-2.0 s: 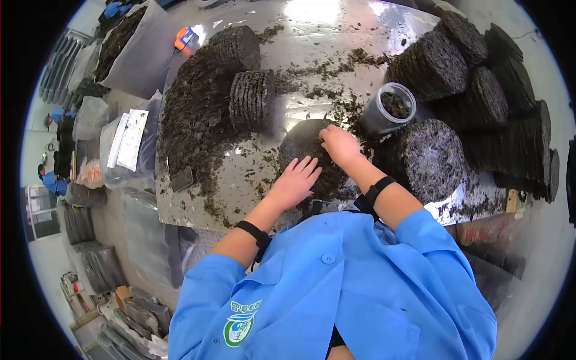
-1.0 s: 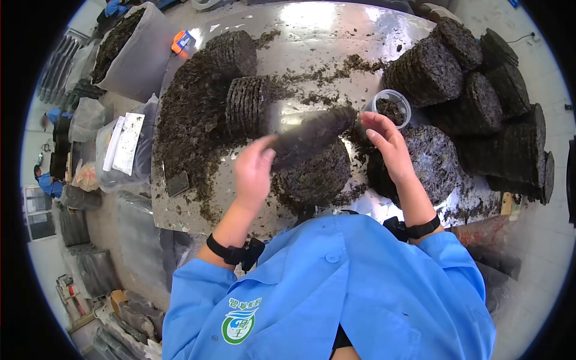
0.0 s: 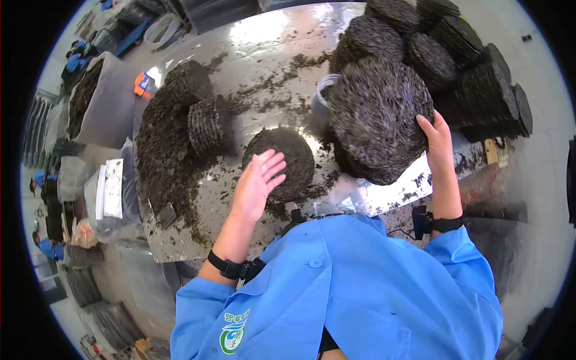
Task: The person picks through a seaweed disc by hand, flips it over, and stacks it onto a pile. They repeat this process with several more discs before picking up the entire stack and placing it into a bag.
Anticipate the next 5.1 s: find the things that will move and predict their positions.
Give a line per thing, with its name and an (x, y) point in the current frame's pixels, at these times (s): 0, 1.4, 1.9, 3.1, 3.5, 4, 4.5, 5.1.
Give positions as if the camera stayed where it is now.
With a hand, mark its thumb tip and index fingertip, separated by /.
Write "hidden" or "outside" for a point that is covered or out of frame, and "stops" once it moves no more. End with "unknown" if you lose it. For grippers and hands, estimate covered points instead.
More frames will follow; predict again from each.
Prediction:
tall stack of seaweed discs: (369, 166) (409, 164) (422, 160) (419, 165) (437, 154) (453, 96) (483, 33) (474, 37)
left hand: (253, 154)/(273, 151) (385, 169)/(363, 153) (379, 173)/(364, 148) (392, 186)/(372, 157) (403, 189)/(398, 135) (453, 128)/(474, 67) (484, 41)/(506, 31) (470, 44)/(486, 29)
right hand: (418, 116)/(415, 106) (444, 160)/(433, 162) (461, 167)/(448, 159) (445, 185)/(443, 166) (450, 189)/(444, 166) (451, 134)/(435, 122) (473, 68)/(463, 56) (478, 71)/(485, 68)

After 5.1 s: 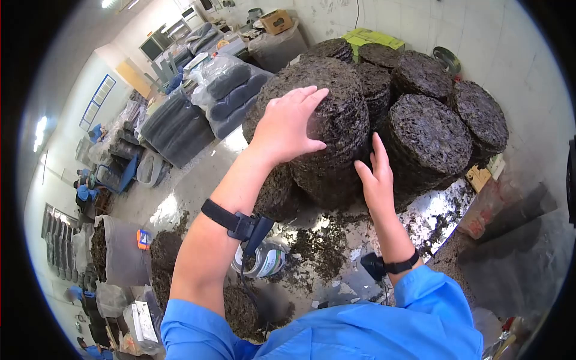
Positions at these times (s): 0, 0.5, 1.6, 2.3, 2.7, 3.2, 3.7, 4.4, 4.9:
tall stack of seaweed discs: (320, 121) (303, 109) (203, 112) (266, 111) (263, 110) (264, 117) stops
short stack of seaweed discs: (189, 286) (189, 286) (189, 286) (189, 286) (189, 286) (189, 286) (189, 286) (203, 305) (236, 308)
left hand: (318, 141)/(325, 90) (309, 139)/(306, 90) (221, 163)/(219, 122) (215, 262)/(204, 236) (213, 318)/(198, 301) outside/(209, 359) (173, 310)/(167, 307) (198, 335)/(180, 319) (248, 336)/(233, 321)
right hand: (357, 164)/(377, 135) (347, 137)/(358, 112) (243, 139)/(242, 122) (271, 127)/(286, 123) (274, 124)/(285, 127) (213, 202)/(217, 182) (192, 297)/(199, 284) (200, 322)/(201, 309) (272, 308)/(270, 301)

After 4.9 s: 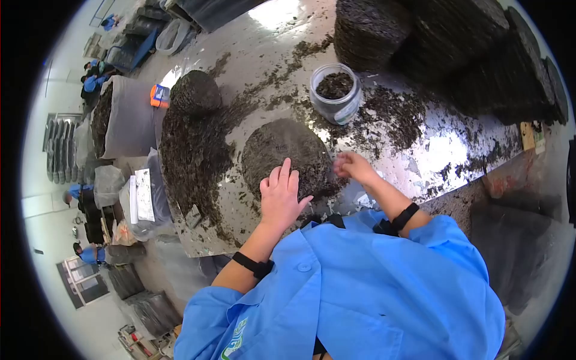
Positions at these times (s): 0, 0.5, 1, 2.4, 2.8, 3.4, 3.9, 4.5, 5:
round seaweed disc: (284, 157) (284, 157) (284, 157) (284, 157) (284, 157) (265, 170) (227, 175) (380, 135) (364, 159)
left hand: (308, 199)/(295, 171) (309, 197)/(296, 170) (307, 191)/(297, 167) (307, 188)/(292, 167) (301, 194)/(294, 163) (263, 201)/(263, 184) (198, 197)/(204, 185) (276, 207)/(276, 174) (246, 199)/(245, 181)
right hand: (339, 166)/(335, 157) (341, 150)/(339, 145) (323, 152)/(326, 148) (364, 108)/(366, 107) (348, 76)/(349, 75) (309, 161)/(311, 145) (265, 172)/(271, 145) (410, 155)/(412, 143) (325, 152)/(327, 125)

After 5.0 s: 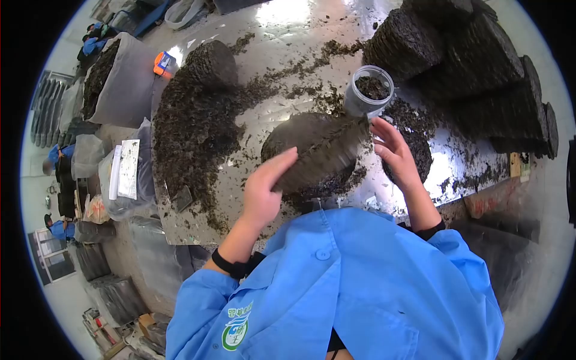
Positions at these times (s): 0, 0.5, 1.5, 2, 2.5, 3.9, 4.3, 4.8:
round seaweed disc: (322, 153) (399, 140) hidden hidden hidden hidden hidden hidden
round seaweed disc: hidden (307, 155) (419, 149) (421, 159) hidden hidden hidden hidden
round seaweed disc: hidden hidden (321, 145) (342, 147) (397, 159) (397, 159) (397, 159) hidden
round seaweed disc: hidden hidden hidden hidden (309, 154) (298, 127) (308, 131) (413, 148)
left hand: (290, 180)/(295, 159) (313, 196)/(316, 156) (286, 174)/(300, 154) (283, 156)/(289, 146) (311, 194)/(319, 164) (264, 159)/(263, 141) (258, 137)/(263, 129) (311, 196)/(322, 170)
right hand: (377, 145)/(378, 121) (427, 157)/(425, 146) (436, 168)/(444, 162) (380, 154)/(378, 137) (435, 177)/(447, 172) (379, 83)/(380, 74) (349, 132)/(346, 119) (436, 162)/(438, 157)

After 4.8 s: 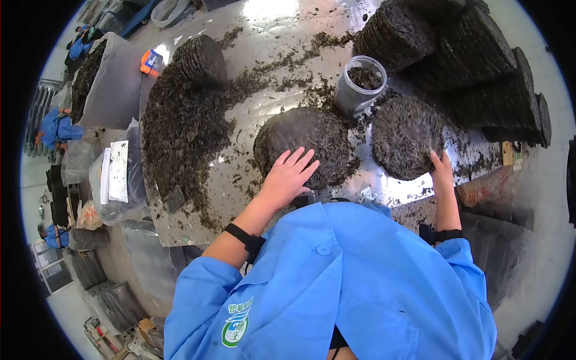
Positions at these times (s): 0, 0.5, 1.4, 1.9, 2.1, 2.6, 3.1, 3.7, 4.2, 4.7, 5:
round seaweed disc: (301, 148) (302, 149) (393, 129) (404, 144) (404, 144) (404, 144) (404, 144) hidden hidden hidden hidden
round seaweed disc: hidden hidden (301, 148) (301, 148) (299, 150) (288, 114) (312, 120) (404, 144) (404, 144) hidden hidden
round seaweed disc: hidden hidden hidden hidden hidden hidden hidden (300, 146) (283, 128) (397, 125) (405, 144)
left hand: (307, 189)/(317, 162) (304, 184)/(312, 164) (304, 190)/(314, 160) (305, 189)/(312, 163) (305, 189)/(310, 165) (256, 149)/(256, 134) (242, 140)/(254, 130) (299, 180)/(306, 152) (224, 144)/(243, 131) (310, 189)/(314, 154) (299, 179)/(310, 159)
right hand: (431, 152)/(432, 147) (341, 150)/(345, 134) (424, 146)/(420, 136) (361, 150)/(364, 136) (340, 149)/(345, 131) (346, 119)/(344, 106) (355, 125)/(353, 115) (392, 153)/(401, 135) (326, 129)/(322, 120) (429, 145)/(428, 134) (422, 156)/(434, 145)

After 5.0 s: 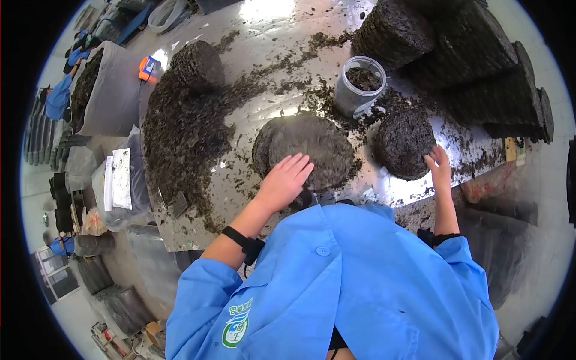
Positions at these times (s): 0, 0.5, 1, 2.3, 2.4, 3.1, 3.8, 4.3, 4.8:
round seaweed disc: (311, 151) (296, 136) (405, 143) hidden hidden hidden hidden hidden hidden
round seaweed disc: hidden hidden hidden (292, 151) (289, 151) (292, 142) (290, 146) (292, 163) (288, 151)
left hand: (300, 184)/(310, 164) (245, 158)/(259, 147) (290, 191)/(297, 163) (294, 183)/(298, 160) (285, 178)/(290, 157) (236, 180)/(238, 162) (260, 180)/(261, 184) (243, 175)/(259, 168) (253, 171)/(256, 168)
right hand: (424, 156)/(436, 145) (339, 141)/(333, 125) (433, 155)/(443, 147) (426, 154)/(434, 142) (395, 153)/(402, 133) (336, 134)/(336, 116) (335, 158)/(329, 141) (347, 165)/(335, 162) (342, 162)/(330, 153)

